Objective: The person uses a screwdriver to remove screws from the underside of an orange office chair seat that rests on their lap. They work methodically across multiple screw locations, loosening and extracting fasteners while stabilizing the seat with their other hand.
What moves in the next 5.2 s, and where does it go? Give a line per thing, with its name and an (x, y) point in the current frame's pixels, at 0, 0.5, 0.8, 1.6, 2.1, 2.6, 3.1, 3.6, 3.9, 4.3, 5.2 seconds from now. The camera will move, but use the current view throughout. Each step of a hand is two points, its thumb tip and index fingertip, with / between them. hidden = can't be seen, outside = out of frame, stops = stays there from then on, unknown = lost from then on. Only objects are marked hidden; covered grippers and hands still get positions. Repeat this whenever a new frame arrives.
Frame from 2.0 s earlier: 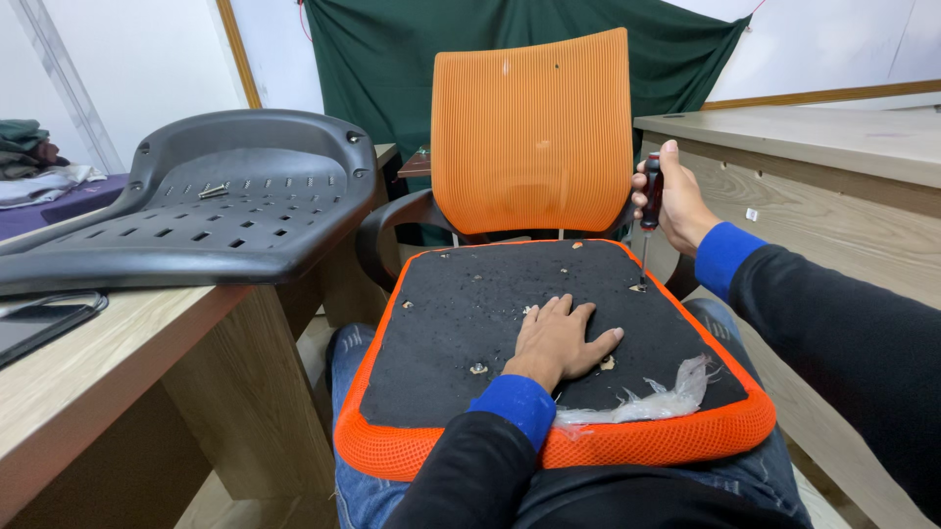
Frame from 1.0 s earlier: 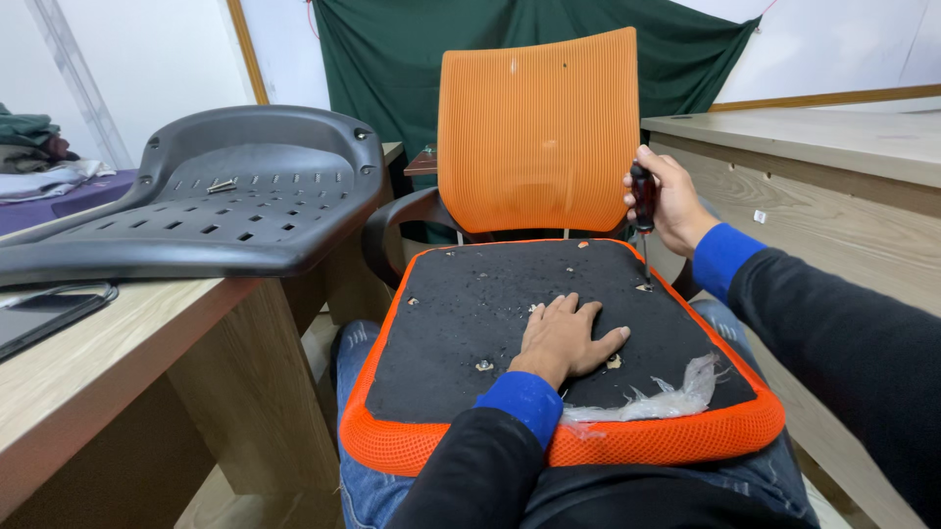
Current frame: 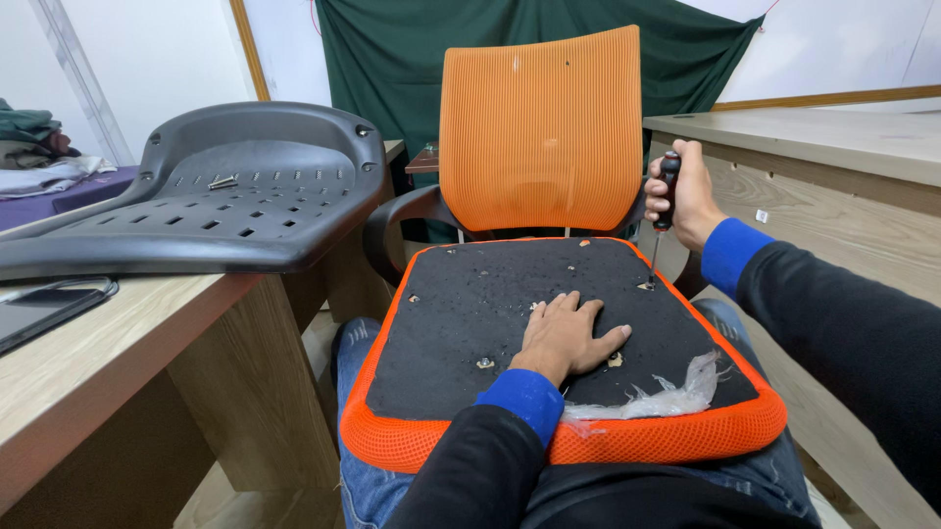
red and black screwdriver: (663, 212) (657, 213) (653, 213) (654, 212) (646, 212) (642, 216) (655, 215) (658, 212) stops
right hand: (678, 138)/(659, 171) (667, 137)/(650, 168) (663, 139)/(654, 167) (668, 135)/(650, 164) (648, 138)/(638, 160) (641, 153)/(640, 171) (666, 139)/(657, 163) (681, 132)/(655, 163) (690, 134)/(664, 162) (686, 137)/(671, 162) (682, 135)/(670, 162)

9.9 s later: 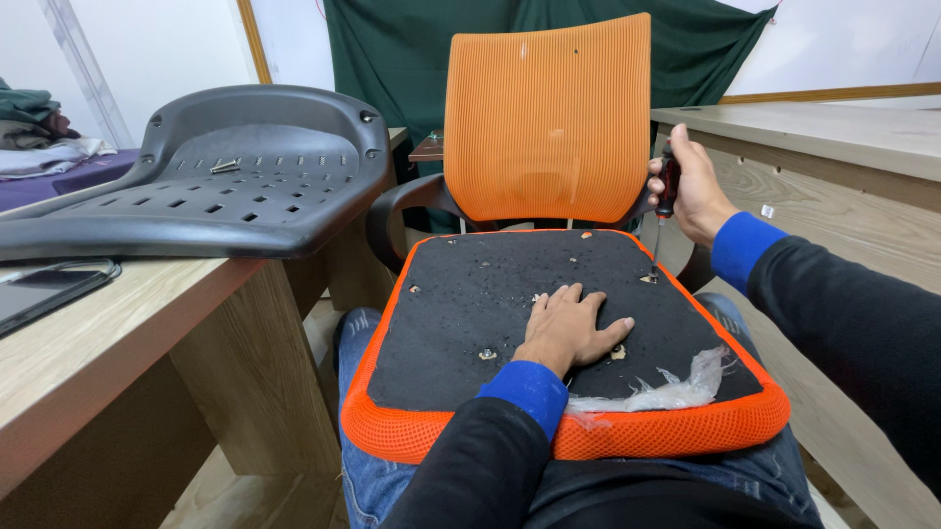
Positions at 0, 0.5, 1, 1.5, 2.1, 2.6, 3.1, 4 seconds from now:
right hand: (686, 127)/(668, 149) (707, 126)/(670, 153) (685, 124)/(658, 159) (708, 131)/(667, 167) (672, 124)/(669, 143) (676, 125)/(664, 148) (680, 129)/(668, 152) (699, 124)/(667, 148)

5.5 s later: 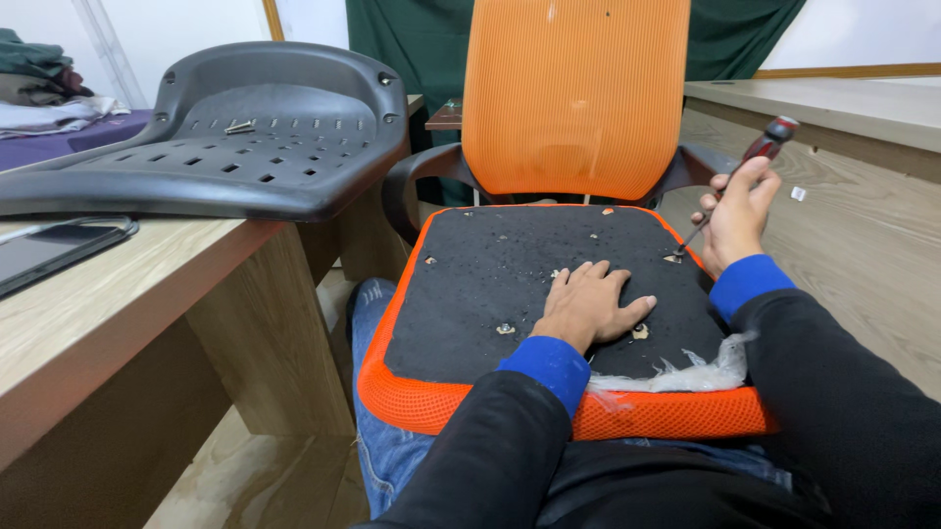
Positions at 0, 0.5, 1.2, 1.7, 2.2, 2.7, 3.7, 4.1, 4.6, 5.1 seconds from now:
red and black screwdriver: (735, 179) (732, 179) (715, 169) (712, 174) (718, 176) (709, 174) (700, 177) (704, 177) (703, 177) (712, 172)
right hand: (759, 159)/(743, 168) (767, 165)/(724, 177) (717, 167)/(698, 178) (726, 176)/(699, 185) (738, 175)/(703, 179) (729, 156)/(696, 167) (731, 132)/(697, 152) (744, 129)/(700, 149) (759, 122)/(705, 151) (749, 120)/(709, 143)

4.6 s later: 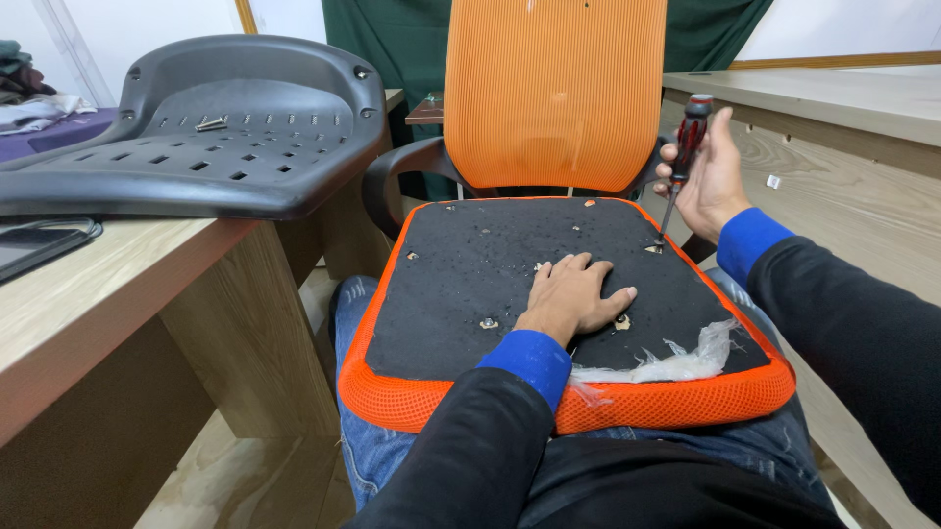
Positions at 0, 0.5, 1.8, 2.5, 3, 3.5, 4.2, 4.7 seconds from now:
red and black screwdriver: (681, 166) (690, 161) (692, 161) (695, 165) (678, 163) (678, 164) (690, 177) (673, 194)
right hand: (735, 110)/(682, 140) (725, 108)/(687, 132) (738, 114)/(693, 138) (734, 117)/(692, 138) (717, 111)/(676, 133) (718, 110)/(669, 137) (723, 116)/(684, 144) (643, 172)/(652, 178)

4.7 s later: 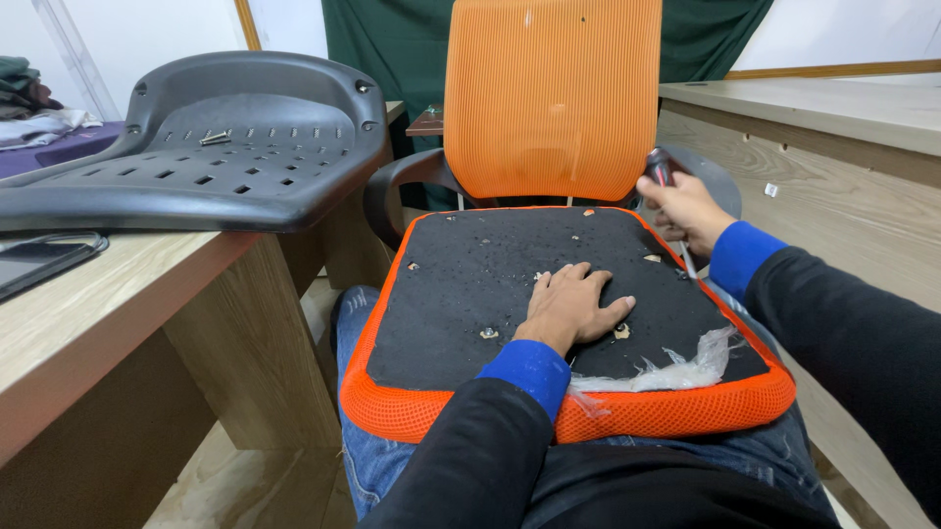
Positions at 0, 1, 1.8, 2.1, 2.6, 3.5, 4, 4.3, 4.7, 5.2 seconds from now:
red and black screwdriver: (672, 206) (672, 216) (675, 260) (618, 252) (621, 254) (625, 254) (622, 255) (616, 225) (657, 220) (651, 226)
left hand: (631, 304)/(605, 274) (630, 305)/(605, 275) (629, 303)/(604, 274) (629, 304)/(606, 272) (624, 306)/(591, 267) (457, 278)/(416, 265) (500, 292)/(445, 273) (630, 339)/(626, 306) (628, 333)/(634, 315) (627, 334)/(625, 308)
right hand: (642, 184)/(651, 190) (644, 188)/(651, 198) (670, 279)/(687, 262) (607, 267)/(612, 253) (609, 266)/(617, 249) (621, 268)/(628, 238) (608, 272)/(609, 244) (594, 242)/(589, 223) (686, 144)/(639, 184) (696, 156)/(642, 195)

